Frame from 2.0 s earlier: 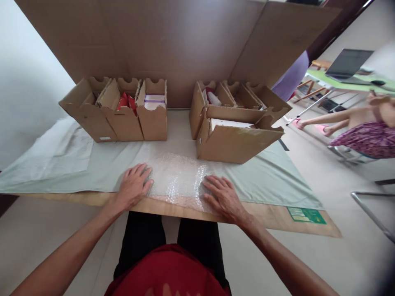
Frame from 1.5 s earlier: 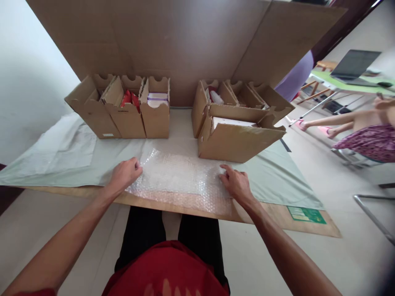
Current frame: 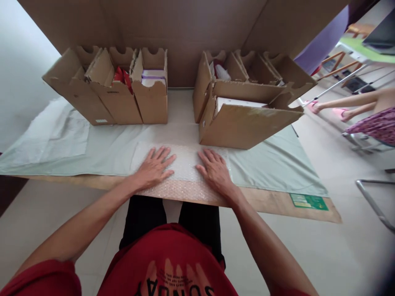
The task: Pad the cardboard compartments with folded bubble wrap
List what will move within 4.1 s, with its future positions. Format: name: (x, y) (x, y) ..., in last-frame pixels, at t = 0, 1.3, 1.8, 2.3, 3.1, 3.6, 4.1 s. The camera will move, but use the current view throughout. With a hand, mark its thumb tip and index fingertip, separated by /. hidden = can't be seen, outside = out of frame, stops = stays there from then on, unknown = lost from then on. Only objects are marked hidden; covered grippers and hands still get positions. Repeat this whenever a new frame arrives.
clear bubble wrap sheet: (182, 173) (182, 169) (182, 163) (184, 165) (185, 164) (189, 170) (188, 179)
left hand: (170, 169)/(174, 155) (140, 176)/(141, 180) (150, 153)/(147, 146) (143, 158)/(142, 143) (189, 184)/(192, 169) (171, 176)/(175, 169) (168, 157)/(175, 159)
right hand: (196, 164)/(196, 153) (231, 190)/(231, 193) (226, 170)/(230, 162) (225, 169)/(233, 161) (225, 165)/(230, 156) (228, 173)/(233, 177) (203, 219)/(202, 218)

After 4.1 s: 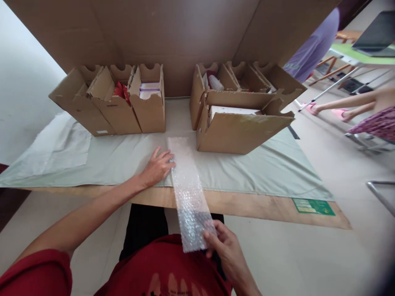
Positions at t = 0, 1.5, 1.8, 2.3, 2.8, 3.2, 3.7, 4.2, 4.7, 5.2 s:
clear bubble wrap sheet: (188, 187) (184, 163) (183, 163) (183, 163) (180, 164) (182, 167) (182, 163) (181, 159) (177, 186) (188, 207)
left hand: (167, 166)/(175, 167) (172, 173)/(171, 165) (169, 174)/(170, 163) (170, 175)/(170, 163) (175, 186)/(178, 173) (173, 182)/(174, 183) (171, 170)/(170, 165) (169, 172)/(165, 164) (175, 185)/(177, 178) (189, 203)/(189, 199)
right hand: (203, 229)/(203, 228) (191, 177)/(194, 166) (190, 176)/(194, 163) (195, 178)/(195, 166) (190, 182)/(186, 183) (190, 187)/(188, 175) (193, 171)/(194, 162) (186, 172)/(181, 169) (187, 181)/(185, 183) (194, 198)/(191, 196)

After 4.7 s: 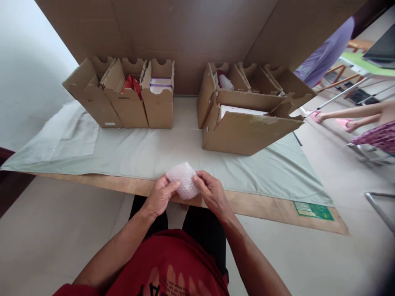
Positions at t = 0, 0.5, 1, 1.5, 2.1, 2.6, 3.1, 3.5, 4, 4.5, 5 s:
clear bubble wrap sheet: (183, 180) (195, 200) hidden (308, 85) (323, 85) (342, 89) (281, 104) (276, 110) (293, 106) stops
cardboard compartment with white and brown carton: (248, 127) (248, 127) (248, 127) (254, 124) (250, 127) (245, 130) (244, 129) (248, 127) (248, 127) (238, 134) (237, 122)
left hand: (182, 179)/(183, 172) (194, 197)/(193, 193) (219, 136)/(228, 122) (224, 131)/(234, 130) (252, 107)/(252, 109) (235, 122)/(237, 116) (231, 119)/(235, 116) (228, 104)/(231, 102) (211, 137)/(204, 118) (207, 138)/(203, 124) (187, 126)/(185, 111)
right hand: (193, 176)/(190, 178) (199, 193)/(197, 191) (352, 110)/(357, 111) (315, 104)/(319, 104) (319, 104)/(324, 104) (319, 103)/(319, 100) (265, 113)/(270, 110) (268, 120)/(269, 119) (291, 141)/(289, 128) (269, 136)/(268, 127) (266, 134)/(265, 126)

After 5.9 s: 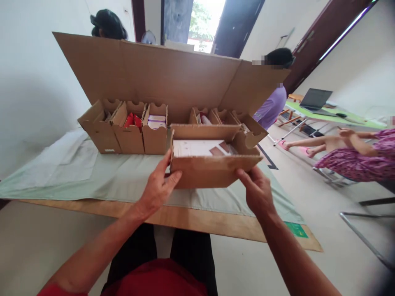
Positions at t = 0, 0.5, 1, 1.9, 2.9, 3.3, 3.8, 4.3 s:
cardboard compartment with white and brown carton: (211, 159) (178, 163) (177, 157) (182, 133) (182, 125) stops
cardboard compartment with white and purple cartons: (155, 129) (155, 129) (155, 129) (155, 129) (157, 128) (166, 155) (199, 176) (202, 157)
left hand: (178, 170)/(172, 152) (173, 201)/(159, 177) (184, 203)/(177, 179) (199, 160)/(190, 141) (161, 189)/(163, 183) (142, 183)/(132, 170) (169, 192)/(164, 177) (180, 165)/(176, 153)
right hand: (234, 168)/(232, 162) (203, 152)/(201, 143) (197, 145)/(193, 139) (195, 161)/(190, 160) (161, 132)/(158, 129) (185, 165)/(184, 167) (221, 193)/(221, 184) (213, 172)/(217, 168)

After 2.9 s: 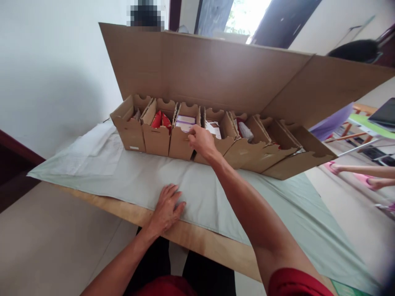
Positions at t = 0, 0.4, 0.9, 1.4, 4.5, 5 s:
cardboard compartment with white and purple cartons: (185, 132) (195, 166) (232, 198) (236, 174) hidden (228, 167)
left hand: (181, 202)/(183, 194) (163, 191)/(153, 175) (193, 212)/(188, 190) (209, 180)/(204, 164) (88, 151)/(90, 149) (95, 150)/(92, 143)
right hand: (191, 137)/(187, 133) (222, 187)/(219, 188) (265, 233)/(261, 216) (251, 198)/(254, 191) unknown

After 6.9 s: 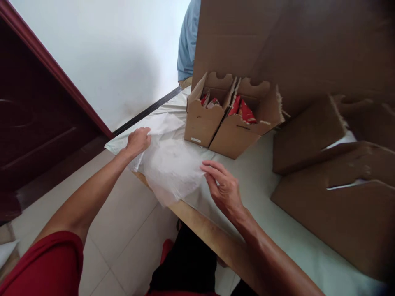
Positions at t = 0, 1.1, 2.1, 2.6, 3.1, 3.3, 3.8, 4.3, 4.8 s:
clear bubble wrap sheet: (146, 138) (159, 175) stops
clear bubble wrap sheet: (173, 169) outside outside outside outside outside outside outside outside
left hand: (148, 136)/(151, 132) (239, 262)/(238, 250) (261, 282)/(268, 290) (274, 258)/(261, 254) (267, 251)/(253, 245) (250, 242)/(244, 230) (249, 240)/(250, 219) outside/(301, 288) (253, 239)/(249, 223)
right hand: (208, 172)/(198, 170) outside outside outside outside outside outside outside/(308, 281) outside

